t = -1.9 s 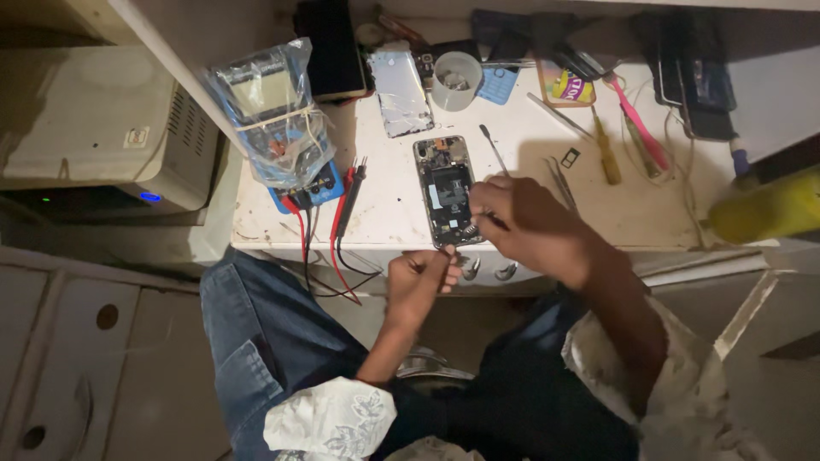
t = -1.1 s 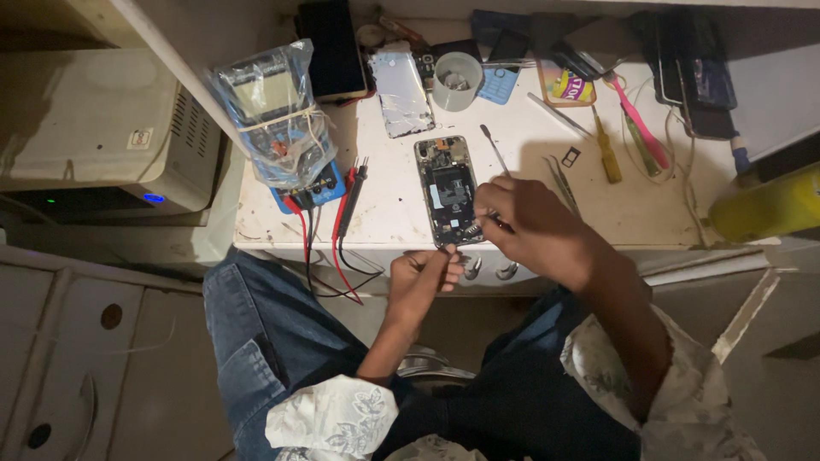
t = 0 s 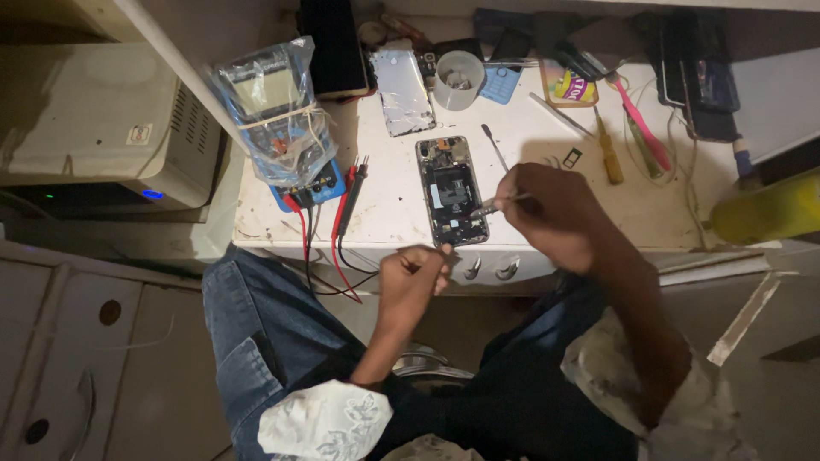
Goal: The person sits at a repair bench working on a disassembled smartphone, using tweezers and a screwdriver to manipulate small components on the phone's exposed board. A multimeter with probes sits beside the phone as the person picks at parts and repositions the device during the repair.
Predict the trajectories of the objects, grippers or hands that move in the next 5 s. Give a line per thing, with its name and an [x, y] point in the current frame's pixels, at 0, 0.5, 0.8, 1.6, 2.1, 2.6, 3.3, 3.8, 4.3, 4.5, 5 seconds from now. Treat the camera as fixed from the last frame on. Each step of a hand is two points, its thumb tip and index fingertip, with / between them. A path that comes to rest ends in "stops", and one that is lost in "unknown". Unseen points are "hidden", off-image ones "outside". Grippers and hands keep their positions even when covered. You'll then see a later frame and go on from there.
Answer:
straight metal tweezers: [493, 205] [514, 205] [541, 196] [585, 239] [533, 250] [498, 231] [470, 235] [448, 230] [445, 236] [451, 236] [458, 246]
disassembled smartphone with exposed board: [451, 191] [451, 191] [451, 191] [451, 191] [451, 191] [449, 199] [437, 186] [430, 179] [429, 186] [430, 188] [429, 196]
left hand: [444, 250]/[447, 267] [477, 226]/[476, 221] [469, 212]/[477, 204] [469, 165]/[477, 156] [447, 262]/[440, 227] [437, 263]/[438, 230] [417, 248]/[416, 207] [411, 239]/[412, 209] [411, 248]/[410, 217] [413, 249]/[412, 219] [409, 257]/[408, 226]
right hand: [500, 207]/[503, 201] [531, 204]/[534, 200] [564, 195]/[562, 189] [602, 245]/[603, 236] [547, 258]/[551, 246] [505, 234]/[512, 226] [473, 241]/[478, 231] [449, 236]/[456, 226] [449, 244]/[454, 234] [456, 242]/[460, 233] [463, 247]/[463, 247]

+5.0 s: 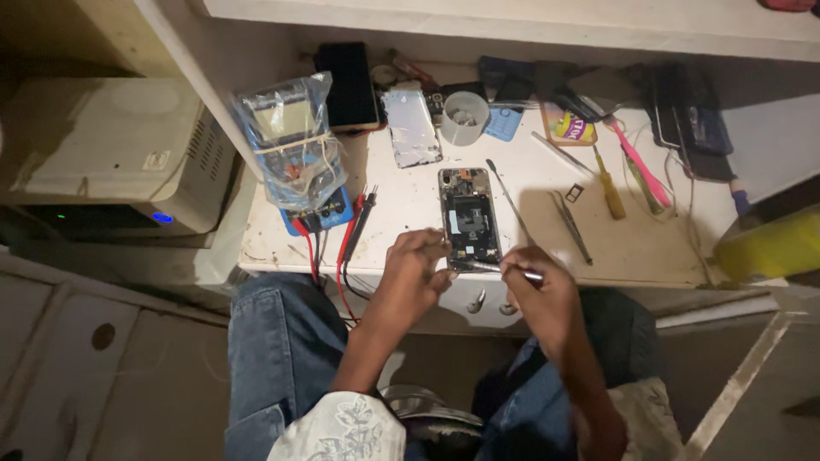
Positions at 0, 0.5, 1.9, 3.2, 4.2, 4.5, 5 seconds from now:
straight metal tweezers: [500, 269] [496, 268] [500, 273] [509, 250] [507, 263] [505, 259] [511, 264]
left hand: [451, 280]/[450, 249] [449, 278]/[448, 250] [450, 278]/[449, 251] [452, 261]/[444, 252] [448, 272]/[440, 258] [415, 243]/[419, 246] [427, 264]/[420, 242]
right hand: [505, 270]/[505, 270] [501, 271]/[502, 265] [504, 273]/[501, 272] [520, 253]/[516, 254] [516, 266]/[512, 267] [527, 271]/[518, 267] [512, 265]/[512, 262]

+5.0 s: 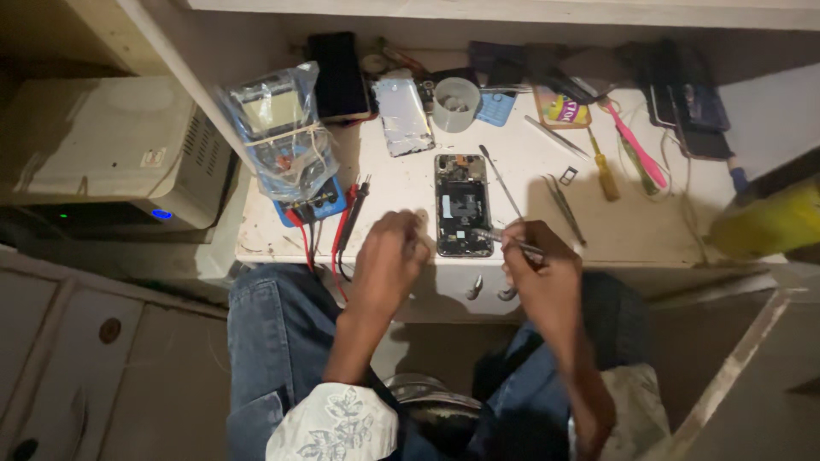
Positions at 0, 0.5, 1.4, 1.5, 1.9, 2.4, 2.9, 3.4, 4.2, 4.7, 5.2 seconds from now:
straight metal tweezers: [505, 241] [467, 226] [442, 223] [441, 222] [442, 220] [452, 213] [444, 210] [440, 212] [426, 227] hidden hidden
disassembled smartphone with exposed board: [464, 205] [464, 205] [456, 200] [456, 199] [455, 201] [459, 200] [456, 200] [455, 199] [454, 200] [450, 196] [446, 195]
left hand: [422, 245]/[415, 223] [424, 244]/[423, 241] [430, 254]/[417, 245] [430, 254]/[417, 244] [431, 253]/[417, 246] [426, 256]/[418, 250] [428, 247]/[412, 247] stops
right hand: [506, 242]/[506, 239] [474, 234]/[472, 222] [451, 232]/[452, 217] [449, 232]/[450, 217] [449, 225]/[449, 214] [460, 210]/[460, 207] [452, 205]/[454, 203] [445, 209]/[449, 206] [433, 219]/[429, 213] [431, 226]/[428, 221] [418, 213]/[432, 215]

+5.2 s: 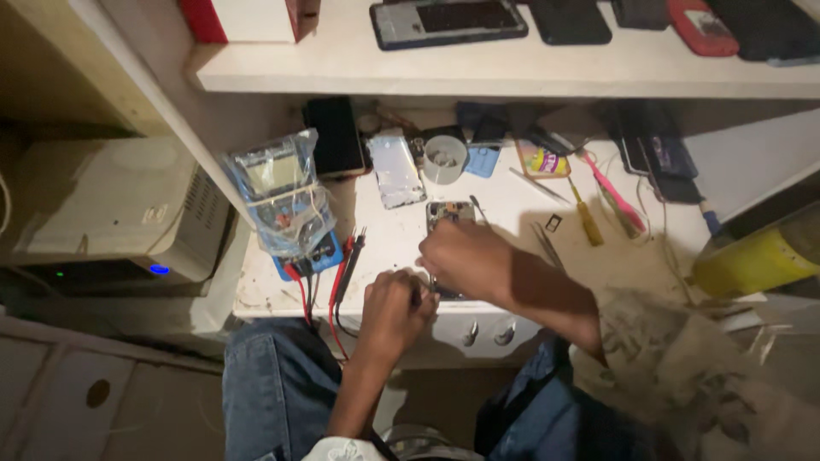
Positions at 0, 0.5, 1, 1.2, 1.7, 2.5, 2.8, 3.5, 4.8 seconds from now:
right hand: [427, 264]/[440, 265] [441, 285]/[435, 281] [427, 275]/[427, 268] [427, 291]/[422, 279] [422, 283]/[420, 271] [421, 283]/[417, 275] [426, 297]/[405, 283] [420, 268]/[421, 259] [419, 262]/[425, 255]

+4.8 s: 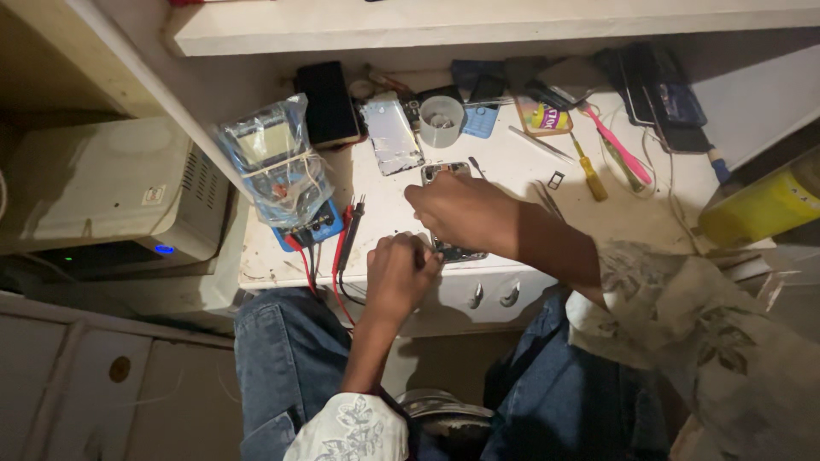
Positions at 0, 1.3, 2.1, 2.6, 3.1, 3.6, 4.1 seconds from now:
straight metal tweezers: hidden hidden hidden [442, 221] [446, 221] [478, 200] [487, 202]
left hand: [439, 258]/[424, 263] [439, 261]/[428, 258] [434, 262]/[432, 258] [434, 259]/[434, 254] [437, 252]/[438, 238] [439, 243]/[438, 234] [456, 238]/[449, 223]
right hand: [421, 216]/[426, 208] [425, 217]/[438, 217] [430, 227]/[431, 210] [443, 219]/[447, 209] [451, 210]/[458, 209] [480, 192]/[483, 189] [497, 191]/[498, 192]

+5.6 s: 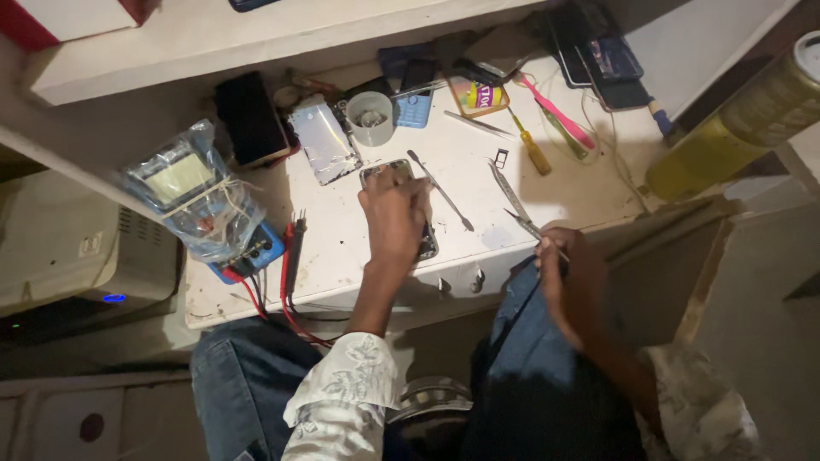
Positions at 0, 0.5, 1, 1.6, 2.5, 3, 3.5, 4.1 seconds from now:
straight metal tweezers: [533, 232] [524, 231] [505, 237] [411, 260] [391, 265] [392, 275] [396, 276] [415, 276]
left hand: [421, 192]/[424, 180] [371, 246]/[371, 225] [378, 280]/[376, 257] [386, 263]/[371, 227] [377, 268]/[372, 235] [378, 274]/[371, 241] [378, 276]/[369, 248] [379, 278]/[370, 252]
right hand: [547, 243]/[544, 240] [536, 249]/[533, 234] [524, 262]/[515, 242] [429, 275]/[417, 258] [409, 303]/[395, 267] [413, 317]/[398, 281] [417, 285]/[405, 273] [436, 280]/[423, 277]

